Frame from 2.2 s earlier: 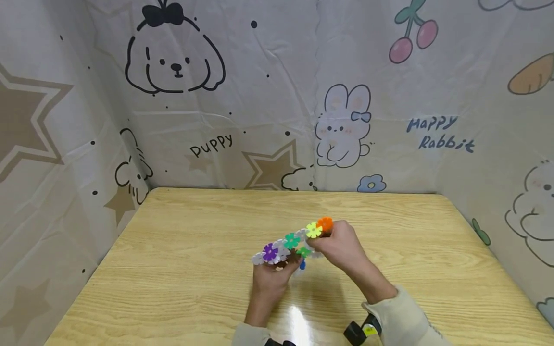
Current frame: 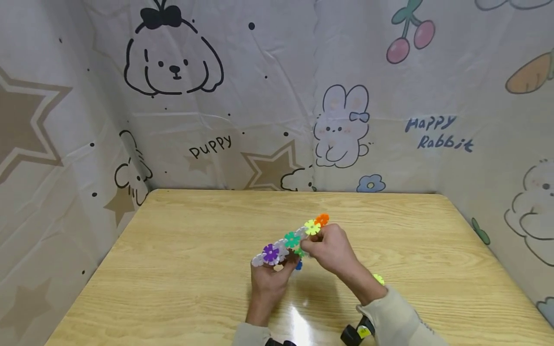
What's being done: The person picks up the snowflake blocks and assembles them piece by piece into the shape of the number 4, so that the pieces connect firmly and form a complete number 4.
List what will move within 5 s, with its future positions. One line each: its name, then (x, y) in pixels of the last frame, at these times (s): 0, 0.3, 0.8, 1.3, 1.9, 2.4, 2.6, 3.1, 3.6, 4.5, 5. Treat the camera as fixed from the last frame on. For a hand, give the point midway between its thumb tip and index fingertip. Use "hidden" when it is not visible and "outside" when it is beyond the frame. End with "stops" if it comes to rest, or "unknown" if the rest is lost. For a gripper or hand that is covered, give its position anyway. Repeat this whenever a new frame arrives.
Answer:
right hand: (308, 248) (304, 247) (311, 245) (326, 246) (335, 251) (345, 257) (349, 258) (360, 264) (365, 271) (372, 278) (374, 279)

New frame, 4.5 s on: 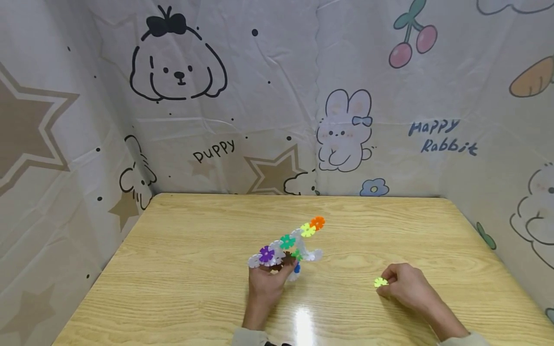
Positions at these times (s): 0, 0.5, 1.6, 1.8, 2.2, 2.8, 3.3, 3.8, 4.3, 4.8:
multicolored snowflake block assembly: (288, 248) (289, 249) (293, 249) (294, 251) (295, 251) (296, 251) (297, 252) (298, 252) stops
yellow-green snowflake block: (381, 283) (382, 283) (364, 273) (360, 272) (354, 265) (344, 258) (334, 256) (326, 252) (324, 248) hidden
left hand: (294, 254) (295, 254) (298, 256) (298, 256) (299, 257) (300, 259) (301, 260) (302, 260) (306, 263) (306, 263)
right hand: (376, 282) (378, 284) (363, 274) (359, 272) (352, 266) (342, 258) (334, 256) (327, 254) (325, 247) (322, 245)

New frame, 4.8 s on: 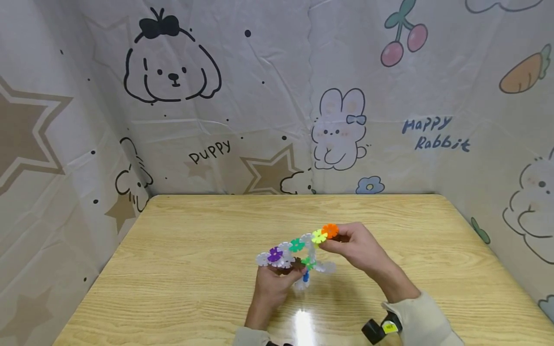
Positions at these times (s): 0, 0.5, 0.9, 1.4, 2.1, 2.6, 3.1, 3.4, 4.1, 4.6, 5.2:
yellow-green snowflake block: hidden hidden hidden hidden hidden hidden (313, 252) (314, 245) (311, 241) stops
right hand: (317, 243) (316, 246) (316, 245) (314, 246) (313, 249) (313, 251) (314, 250) (315, 250) (311, 252) (303, 259) (307, 259)

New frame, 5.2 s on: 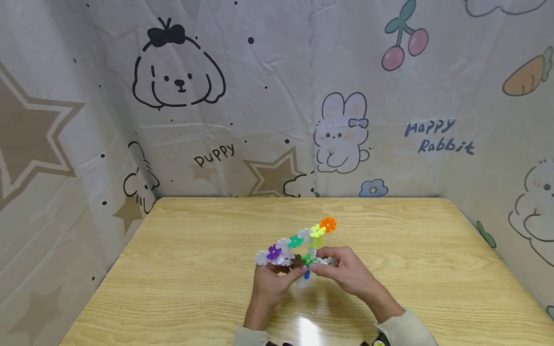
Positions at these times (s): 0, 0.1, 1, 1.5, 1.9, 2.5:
multicolored snowflake block assembly: (297, 249) (298, 248) (306, 249) (305, 255) (303, 257) (300, 260)
left hand: (302, 258) (302, 259) (284, 254) (285, 263) (284, 261) (274, 269)
right hand: (308, 260) (310, 260) (320, 260) (319, 268) (315, 271) (313, 273)

